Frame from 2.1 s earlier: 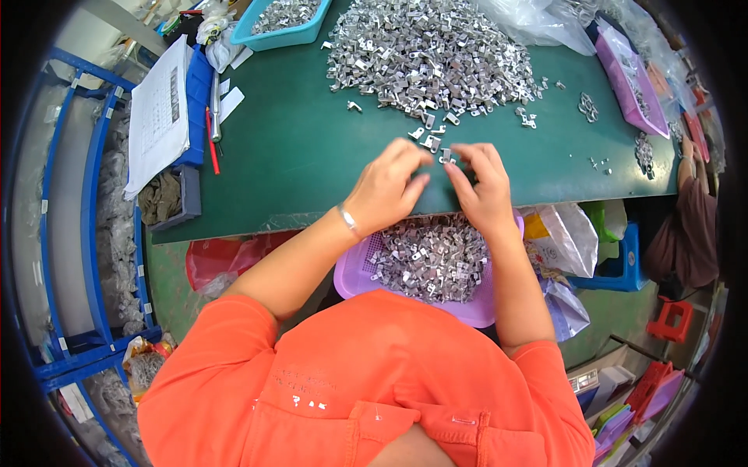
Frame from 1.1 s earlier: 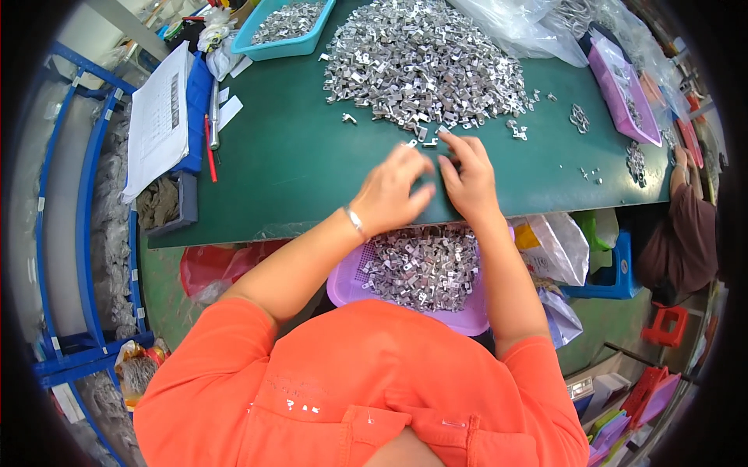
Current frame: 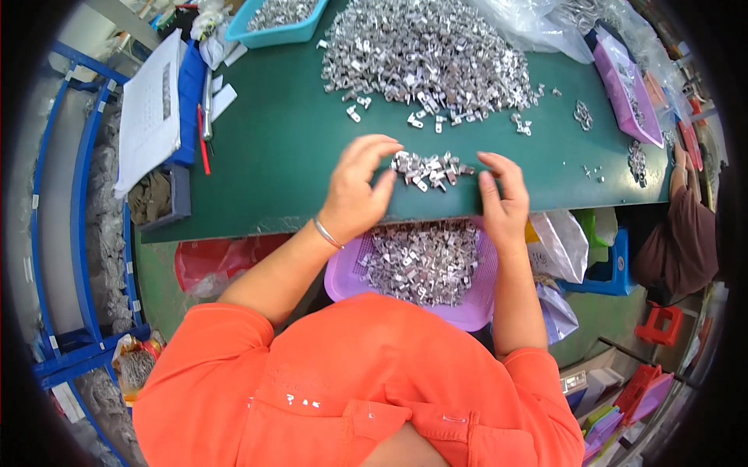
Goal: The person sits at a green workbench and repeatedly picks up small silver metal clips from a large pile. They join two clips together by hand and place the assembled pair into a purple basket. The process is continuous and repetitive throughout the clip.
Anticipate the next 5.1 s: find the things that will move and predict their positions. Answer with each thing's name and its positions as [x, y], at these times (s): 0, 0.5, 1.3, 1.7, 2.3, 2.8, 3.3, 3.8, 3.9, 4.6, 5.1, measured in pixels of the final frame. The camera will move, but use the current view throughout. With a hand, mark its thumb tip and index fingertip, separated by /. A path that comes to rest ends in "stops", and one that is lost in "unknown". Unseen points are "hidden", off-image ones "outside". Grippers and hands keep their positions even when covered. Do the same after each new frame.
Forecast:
small silver metal clip: hidden hidden hidden hidden hidden [461, 164] [440, 189] hidden hidden hidden hidden
small silver metal clip: hidden hidden hidden hidden hidden hidden [443, 152] [438, 166] [433, 195] hidden hidden
left hand: [386, 174]/[397, 148] [408, 187]/[410, 177] [409, 221]/[410, 214] [406, 190]/[405, 177] [419, 210]/[424, 186] [421, 217]/[420, 211] [434, 211]/[434, 185] [431, 222]/[433, 217] [425, 237]/[428, 233] [389, 197]/[396, 188] [398, 187]/[395, 182]
right hand: [476, 176]/[475, 160] [458, 191]/[461, 182] [438, 182]/[439, 172] [444, 186]/[439, 175] [453, 192]/[452, 180] [455, 186]/[457, 176] [443, 203]/[443, 197] [439, 175]/[440, 164] [438, 190]/[439, 184] [429, 181]/[429, 173] [431, 190]/[429, 184]

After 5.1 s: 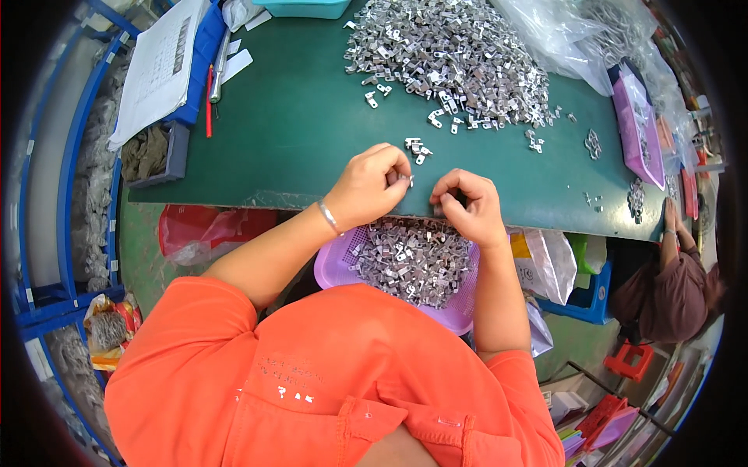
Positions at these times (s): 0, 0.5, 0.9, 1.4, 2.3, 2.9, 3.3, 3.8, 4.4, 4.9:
handful of silver metal clips: hidden hidden hidden hidden [420, 117] [435, 147] stops
small silver metal clip: [409, 180] [395, 204] [395, 204] [395, 204] hidden hidden hidden hidden hidden hidden
small silver metal clip: hidden hidden hidden hidden hidden hidden hidden [414, 160] [413, 171] [409, 181]
left hand: [404, 182]/[402, 176] [407, 151]/[413, 142] [391, 165]/[400, 162] [389, 160]/[394, 156] [387, 125]/[400, 96] [412, 176]/[416, 162] [411, 182]/[416, 169] [413, 194]/[412, 184] [405, 180]/[408, 167] [409, 198]/[411, 177]
right hand: [436, 191]/[436, 184] [439, 153]/[439, 149] [449, 154]/[445, 139] [435, 170]/[430, 162] [452, 140]/[452, 118] [462, 185]/[472, 175] [459, 184]/[463, 171] [445, 184]/[450, 175] [431, 202]/[436, 195] [433, 193]/[436, 188]

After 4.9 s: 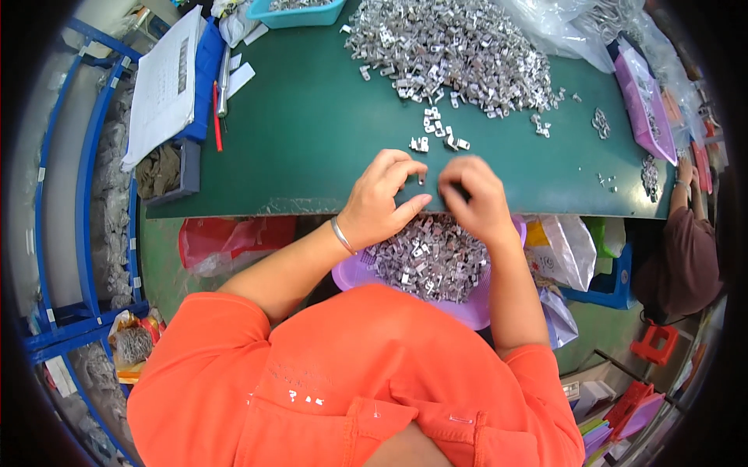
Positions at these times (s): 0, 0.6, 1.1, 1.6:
small silver metal clip: [463, 144] [443, 198] hidden hidden
left hand: [422, 194]/[422, 173] [418, 165]/[423, 141] [420, 169]/[424, 156] [434, 211]/[434, 208]
right hand: [446, 187]/[448, 182] [446, 200]/[455, 196] [448, 155]/[447, 150] [432, 131]/[432, 115]

